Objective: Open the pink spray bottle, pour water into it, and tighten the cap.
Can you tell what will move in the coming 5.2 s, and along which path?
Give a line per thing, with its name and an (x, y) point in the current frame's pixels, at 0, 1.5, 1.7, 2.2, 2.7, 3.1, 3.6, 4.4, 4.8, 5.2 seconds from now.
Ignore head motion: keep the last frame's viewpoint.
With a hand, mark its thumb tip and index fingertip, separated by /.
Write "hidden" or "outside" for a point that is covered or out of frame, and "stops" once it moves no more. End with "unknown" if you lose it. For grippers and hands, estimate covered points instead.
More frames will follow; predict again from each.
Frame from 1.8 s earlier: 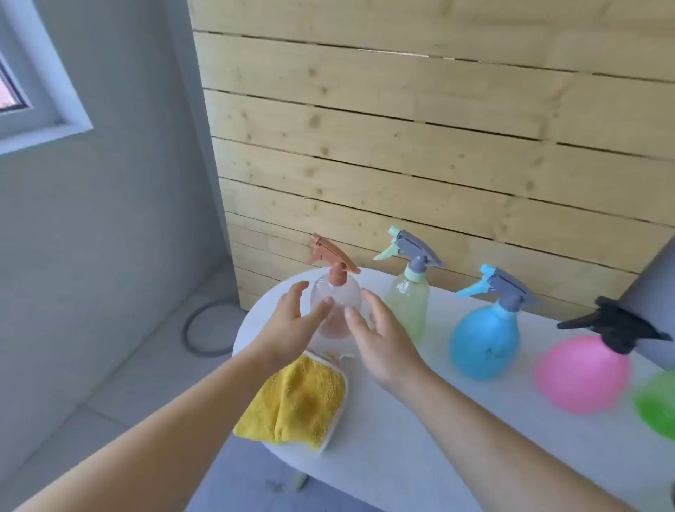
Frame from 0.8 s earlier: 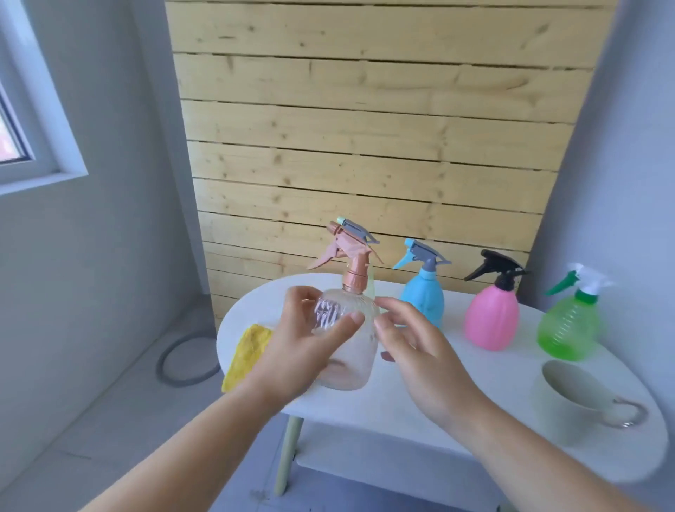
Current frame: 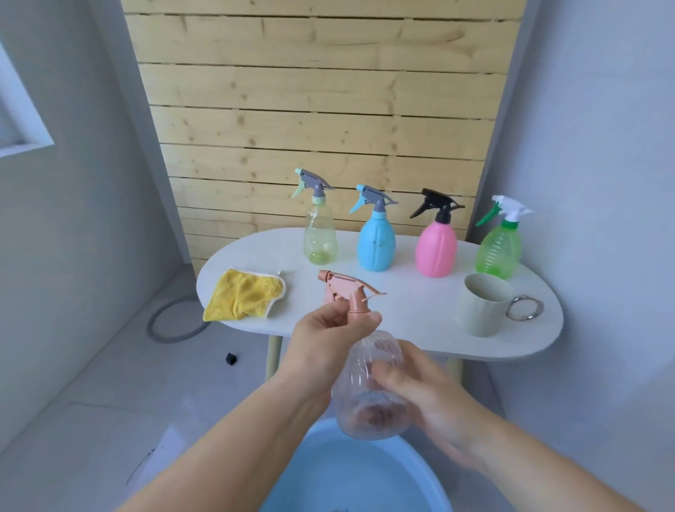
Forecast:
clear pink ribbed bottle: (369, 385) (403, 408) (405, 367) (412, 349) (413, 350) (408, 336) (427, 369) (367, 408) (338, 464) (320, 493)
salmon-pink spray head: (350, 289) (307, 247) (359, 270) (373, 301) stops
cream mug with ring handle: (485, 304) (485, 304) (485, 304) (485, 304) (485, 304) (485, 304) (485, 304) (422, 354) (380, 454) (371, 480)
left hand: (380, 319)/(376, 315) (326, 259)/(325, 259) (359, 284)/(351, 279) (373, 304)/(367, 297) (371, 291)/(360, 285) (419, 348)/(401, 309) (436, 388)/(424, 344) (376, 437)/(364, 376) (352, 500)/(325, 429) outside/(307, 455)
right hand: (374, 371)/(364, 352) (394, 419)/(390, 368) (394, 374)/(400, 335) (405, 349)/(412, 322) (408, 348)/(413, 322) (418, 320)/(409, 318) (532, 285)/(532, 282) (473, 361)/(480, 386) (395, 452)/(400, 473) (388, 486)/(405, 505)

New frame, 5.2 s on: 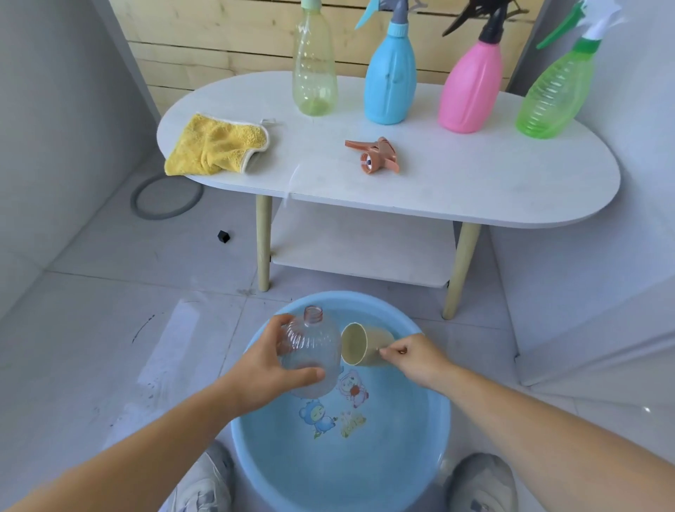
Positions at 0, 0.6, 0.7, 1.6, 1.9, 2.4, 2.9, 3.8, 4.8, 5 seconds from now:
clear pink ribbed bottle: (312, 354) (301, 359) (301, 359) (303, 349) (291, 330) (308, 322) (316, 320) stops
cream mug with ring handle: (366, 344) (355, 340) (355, 341) (356, 336) (359, 302) (352, 240) (357, 233) (357, 228) stops
left hand: (323, 377)/(300, 320) (312, 379)/(289, 330) (314, 380)/(290, 328) (311, 377)/(296, 315) (299, 359)/(281, 292) (314, 360)/(302, 280) (328, 361)/(313, 272) (327, 358)/(313, 272) stops
right hand: (382, 350)/(398, 366) (374, 366)/(380, 374) (375, 366)/(381, 375) (385, 337)/(388, 355) (406, 306)/(410, 331) (424, 250)/(415, 283) (428, 242)/(415, 263) (426, 245)/(428, 278) (425, 246)/(419, 278) (425, 246)/(419, 271)

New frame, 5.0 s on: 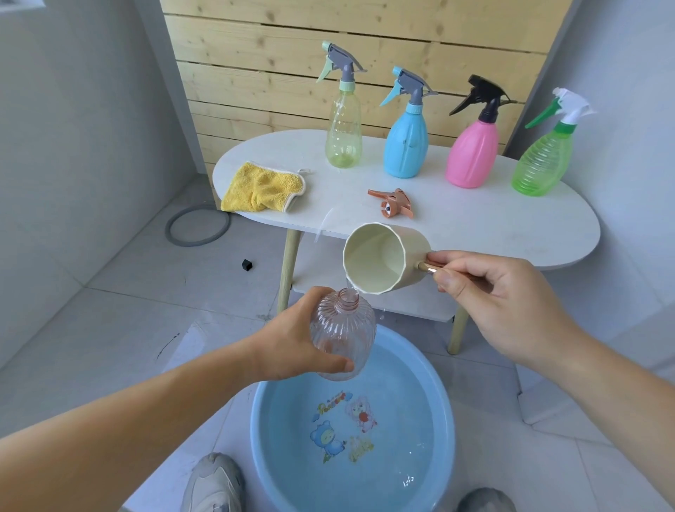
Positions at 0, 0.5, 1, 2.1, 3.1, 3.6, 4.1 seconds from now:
right hand: (436, 274)/(431, 291) (437, 274)/(428, 283) (436, 277)/(429, 288) (435, 279)/(427, 288) (433, 284)/(427, 296) (432, 285)/(427, 296) (427, 290)/(423, 297)

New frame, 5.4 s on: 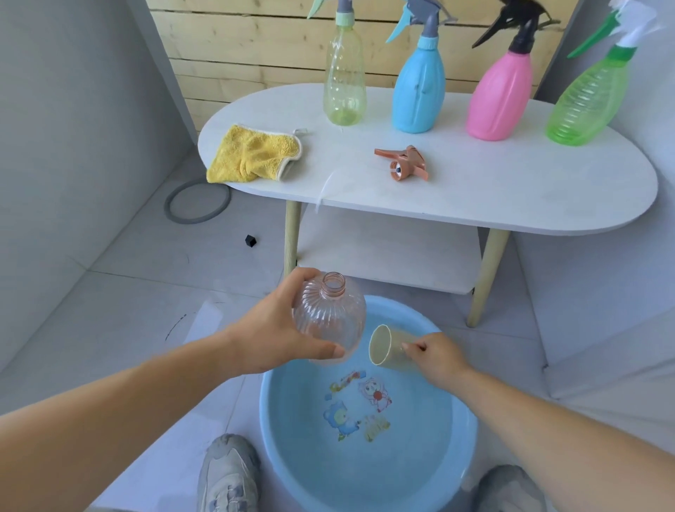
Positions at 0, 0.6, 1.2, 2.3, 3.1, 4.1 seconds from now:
clear pink ribbed bottle: (330, 317) (336, 317) (325, 299) (354, 315) stops
cream mug with ring handle: (392, 347) (388, 350) (395, 290) (398, 223) (395, 215) (394, 209)
left hand: (334, 349)/(328, 282) (343, 354)/(336, 286) (331, 330)/(327, 260) (367, 351)/(353, 272) stops
right hand: (405, 345)/(428, 356) (401, 349)/(417, 368) (435, 285)/(437, 313) (464, 250)/(451, 256) (462, 244)/(452, 258) (461, 250)/(453, 259)

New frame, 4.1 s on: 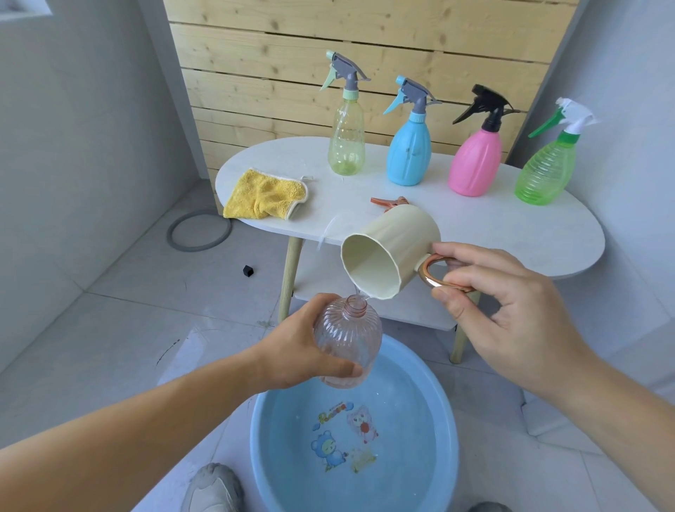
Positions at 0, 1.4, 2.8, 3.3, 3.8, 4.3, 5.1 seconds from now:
clear pink ribbed bottle: (349, 340) (342, 343) (338, 343) (333, 335) (331, 332) (347, 341) (350, 339)
cream mug with ring handle: (389, 252) (395, 297) (381, 382) (370, 376) (396, 314) (399, 269) (398, 267)
left hand: (360, 371)/(348, 303) (355, 374)/(344, 309) (348, 373)/(338, 313) (343, 361)/(331, 306) (345, 364)/(328, 301) (363, 372)/(348, 309) (364, 368)/(350, 306)
right hand: (441, 287)/(435, 294) (437, 295)/(428, 318) (395, 388)/(411, 402) (393, 373)/(402, 397) (439, 316)/(441, 342) (457, 281)/(443, 293) (450, 289)/(441, 300)

